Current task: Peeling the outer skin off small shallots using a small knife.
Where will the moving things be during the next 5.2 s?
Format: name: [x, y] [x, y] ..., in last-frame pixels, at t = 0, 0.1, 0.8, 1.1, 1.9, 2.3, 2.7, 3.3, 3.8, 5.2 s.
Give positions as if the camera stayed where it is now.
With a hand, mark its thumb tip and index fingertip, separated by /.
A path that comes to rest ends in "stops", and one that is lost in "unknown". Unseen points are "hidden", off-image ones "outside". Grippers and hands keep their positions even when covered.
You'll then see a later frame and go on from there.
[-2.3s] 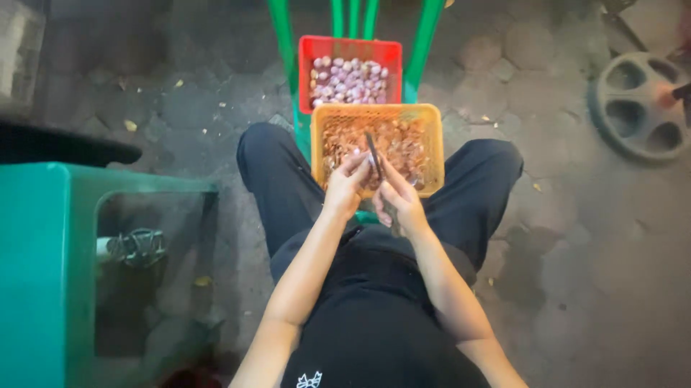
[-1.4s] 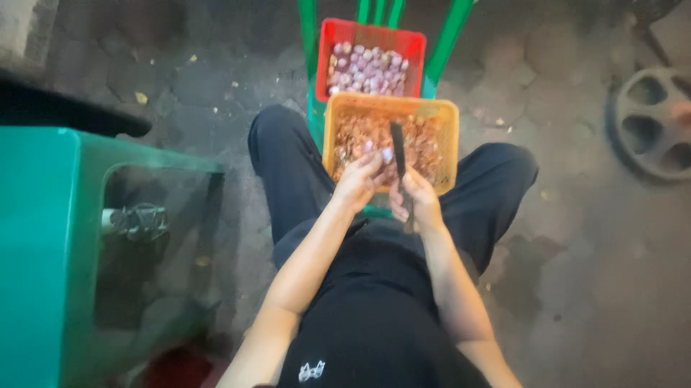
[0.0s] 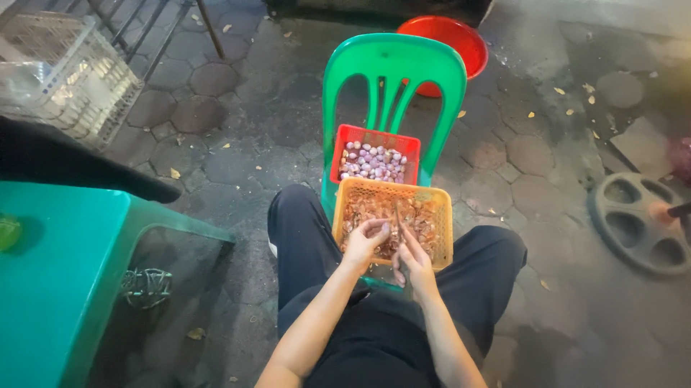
small dark knife: [403, 248] [398, 249] [414, 246] [400, 245] [406, 235] [399, 236] [402, 238] [402, 238] [407, 236] [419, 241]
left hand: [386, 228]/[388, 220] [387, 228]/[389, 222] [388, 228]/[392, 221] [390, 229]/[393, 224] [388, 224]/[392, 216] [389, 222]/[393, 212] [390, 221]/[391, 209] [389, 223]/[390, 206] [388, 223]/[391, 206] [377, 174]/[375, 165]
right hand: [403, 244]/[402, 224] [401, 246]/[398, 225] [412, 243]/[412, 226] [404, 243]/[405, 222] [405, 238]/[404, 215] [405, 239]/[405, 215] [406, 238]/[402, 215] [409, 237]/[407, 215] [411, 236]/[404, 218] [421, 237]/[416, 227]

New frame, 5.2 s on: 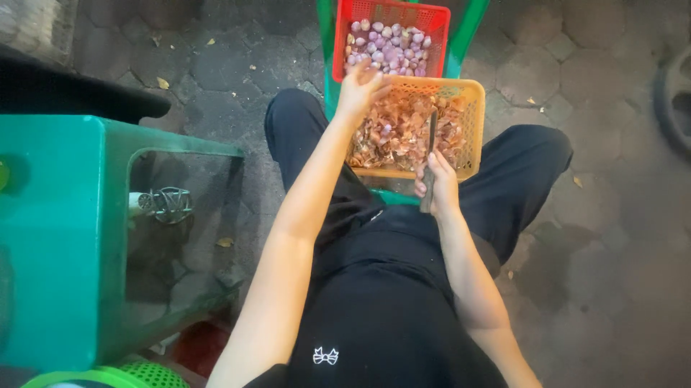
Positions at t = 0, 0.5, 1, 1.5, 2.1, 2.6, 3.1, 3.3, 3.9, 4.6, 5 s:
small dark knife: [430, 160] [428, 171] [432, 158] [433, 164] [432, 159] [410, 167] [410, 159] [408, 160] [408, 157] [434, 147] [424, 161]
small shallot with papery skin: hidden hidden hidden hidden [415, 157] [402, 151] [395, 153] [398, 152] [396, 152] [401, 148] [396, 129]
left hand: [378, 82]/[375, 70] [377, 135]/[378, 129] [412, 144]/[419, 157] [408, 153]/[416, 160] [412, 157]/[414, 151] [402, 148]/[405, 146] [403, 153]/[397, 150] [401, 152]/[395, 151] [399, 153]/[392, 150] [398, 148]/[398, 145] [393, 134]/[400, 124]
right hand: [432, 155]/[427, 144] [425, 161]/[430, 141] [416, 158]/[418, 148] [418, 159]/[418, 153] [421, 159]/[411, 153] [414, 167]/[401, 160] [413, 163]/[405, 153] [410, 166]/[403, 151] [413, 157]/[401, 155] [439, 143]/[426, 131] [422, 154]/[430, 127]

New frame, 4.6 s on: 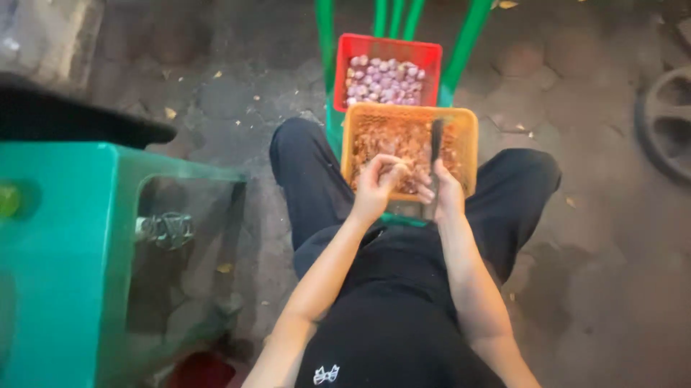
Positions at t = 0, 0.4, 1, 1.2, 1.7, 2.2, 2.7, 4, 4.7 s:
small dark knife: [433, 168] [424, 181] [402, 173] [404, 174] [403, 173] [413, 169] [432, 163] [426, 174] [406, 180]
small shallot with papery skin: [402, 168] [396, 150] [394, 154] [393, 155] [395, 158] [399, 158] [399, 158] [396, 164] [388, 157]
left hand: [399, 168]/[399, 165] [394, 154]/[400, 146] [394, 153]/[397, 142] [394, 154]/[393, 148] [395, 155]/[395, 151] [395, 157]/[402, 151] [398, 161]/[407, 151] [393, 165]/[397, 155] [387, 156]/[391, 149]
right hand: [437, 164]/[425, 153] [421, 174]/[429, 149] [402, 181]/[408, 150] [403, 183]/[411, 148] [402, 179]/[405, 154] [415, 169]/[411, 162] [435, 162]/[430, 157] [425, 174]/[419, 162] [403, 173]/[398, 150]

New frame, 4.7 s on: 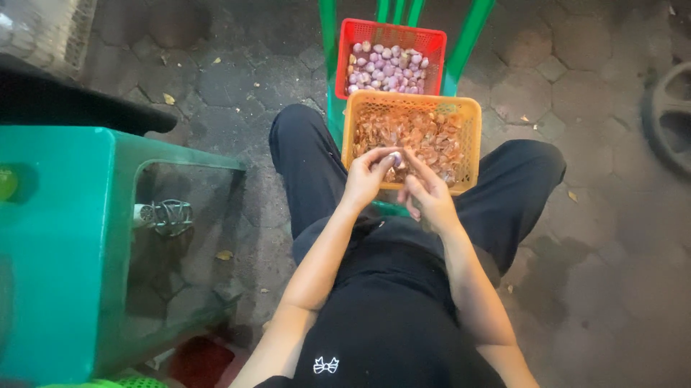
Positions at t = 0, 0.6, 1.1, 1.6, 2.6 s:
small dark knife: [413, 184] [412, 176] [393, 179] [405, 178] [419, 172]
small shallot with papery skin: [395, 160] [390, 151] [373, 155] [376, 154] [363, 155]
left hand: [394, 158]/[398, 151] [390, 152]/[391, 145] [370, 156]/[372, 150] [368, 157]/[374, 146] [362, 154]/[368, 148]
right hand: [410, 177]/[405, 152] [413, 169]/[410, 142] [395, 175]/[384, 158] [397, 172]/[392, 150] [413, 172]/[415, 158]

